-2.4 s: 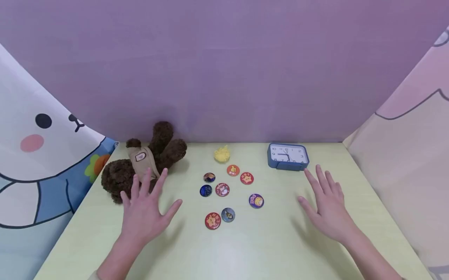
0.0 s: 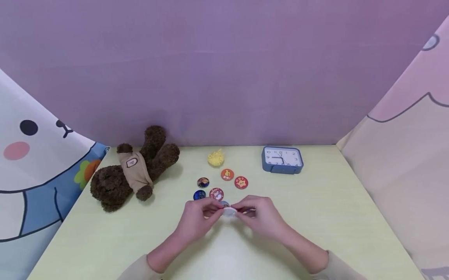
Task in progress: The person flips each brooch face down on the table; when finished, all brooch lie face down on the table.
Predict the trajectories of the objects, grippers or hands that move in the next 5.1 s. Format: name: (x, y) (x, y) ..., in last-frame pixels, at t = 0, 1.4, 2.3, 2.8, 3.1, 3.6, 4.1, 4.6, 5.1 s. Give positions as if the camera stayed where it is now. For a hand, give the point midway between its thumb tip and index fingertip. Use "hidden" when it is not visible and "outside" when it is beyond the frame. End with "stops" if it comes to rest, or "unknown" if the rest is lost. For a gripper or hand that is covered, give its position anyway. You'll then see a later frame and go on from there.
large red star brooch: (228, 210) (238, 218) (239, 225) stops
left hand: (223, 211) (236, 221) (238, 228) (238, 218) (245, 203) (248, 208) (249, 207) (250, 202) (251, 199)
right hand: (231, 213) (238, 221) (239, 228) (243, 219) (251, 208) (254, 209) (253, 209) (255, 205) (257, 203)

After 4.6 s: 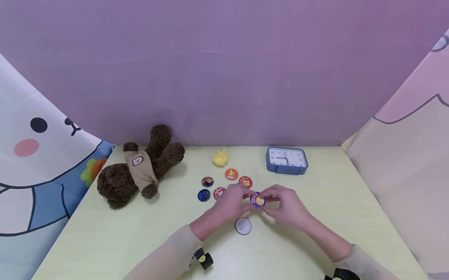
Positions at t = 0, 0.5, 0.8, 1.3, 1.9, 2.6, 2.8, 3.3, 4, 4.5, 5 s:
purple brooch: (258, 200) (259, 197) (261, 194) (261, 186) (264, 184) (264, 187) (264, 190) (263, 198) (263, 204) stops
left hand: (255, 202) (255, 199) (258, 195) (257, 184) (257, 181) (261, 189) (261, 192) (261, 199) (260, 206) stops
right hand: (259, 205) (262, 203) (263, 200) (265, 192) (268, 185) (266, 190) (266, 193) (265, 200) (265, 207) stops

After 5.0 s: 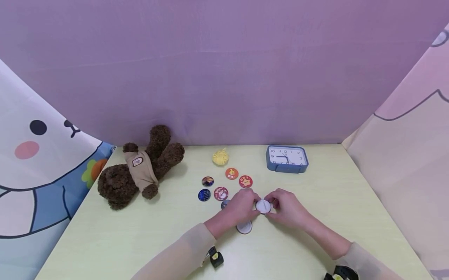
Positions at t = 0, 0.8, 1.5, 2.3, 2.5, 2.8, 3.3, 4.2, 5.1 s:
small red star brooch: (246, 181) (245, 181) (250, 183) (256, 184) (255, 186) (255, 189) (254, 190) hidden hidden
grey-blue brooch: (226, 205) (226, 205) (226, 205) (226, 205) (226, 205) (226, 205) (226, 206) (226, 208) (237, 203)
left hand: (260, 208) (242, 181) (249, 185) (252, 181) (253, 187) (254, 191) (251, 195) (222, 208) (233, 201)
right hand: (264, 208) (251, 183) (255, 185) (261, 183) (260, 185) (259, 189) (257, 193) (233, 204) (239, 203)

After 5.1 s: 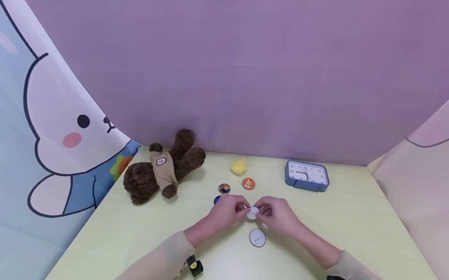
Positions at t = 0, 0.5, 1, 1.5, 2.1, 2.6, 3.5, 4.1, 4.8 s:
red and white cartoon brooch: (236, 200) (236, 200) (236, 200) (236, 201) (237, 202) (241, 199) (247, 190) (244, 192) (245, 199)
left hand: (248, 210) (251, 211) (249, 216) (245, 212) (233, 204) (237, 200) (242, 188) (241, 195) (239, 203)
right hand: (254, 213) (256, 213) (252, 218) (252, 213) (238, 204) (242, 202) (252, 189) (248, 196) (249, 199)

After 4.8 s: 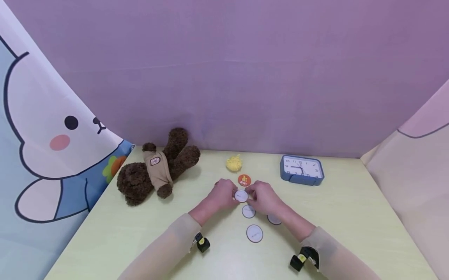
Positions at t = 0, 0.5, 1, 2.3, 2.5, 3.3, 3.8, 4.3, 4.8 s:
orange brooch: (244, 180) (244, 179) (246, 180) (254, 185) stops
dark brooch with orange pattern: (220, 185) (220, 185) (220, 185) (220, 185) (220, 185) (220, 185) (220, 185) (221, 183) (227, 173)
left hand: (235, 200) (241, 179) (245, 180) (250, 184) (249, 186) (222, 179) (214, 185) (217, 182) (222, 169)
right hand: (245, 196) (248, 180) (250, 179) (257, 182) (256, 185) (236, 183) (223, 187) (223, 186) (228, 176)

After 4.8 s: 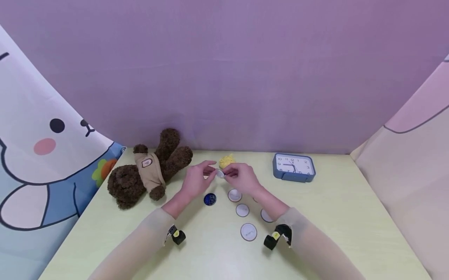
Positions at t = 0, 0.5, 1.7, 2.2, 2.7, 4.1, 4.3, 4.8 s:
dark brooch with orange pattern: (220, 173) (228, 181) (229, 221) stops
dark blue brooch: (210, 199) (210, 199) (210, 199) (210, 199) (210, 199) (218, 191) (223, 187) (225, 189)
left hand: (215, 169) (224, 183) (226, 222) (217, 211) (204, 200) (213, 190) (218, 185) (223, 189)
right hand: (221, 176) (230, 181) (228, 223) (223, 208) (213, 200) (220, 190) (225, 185) (228, 189)

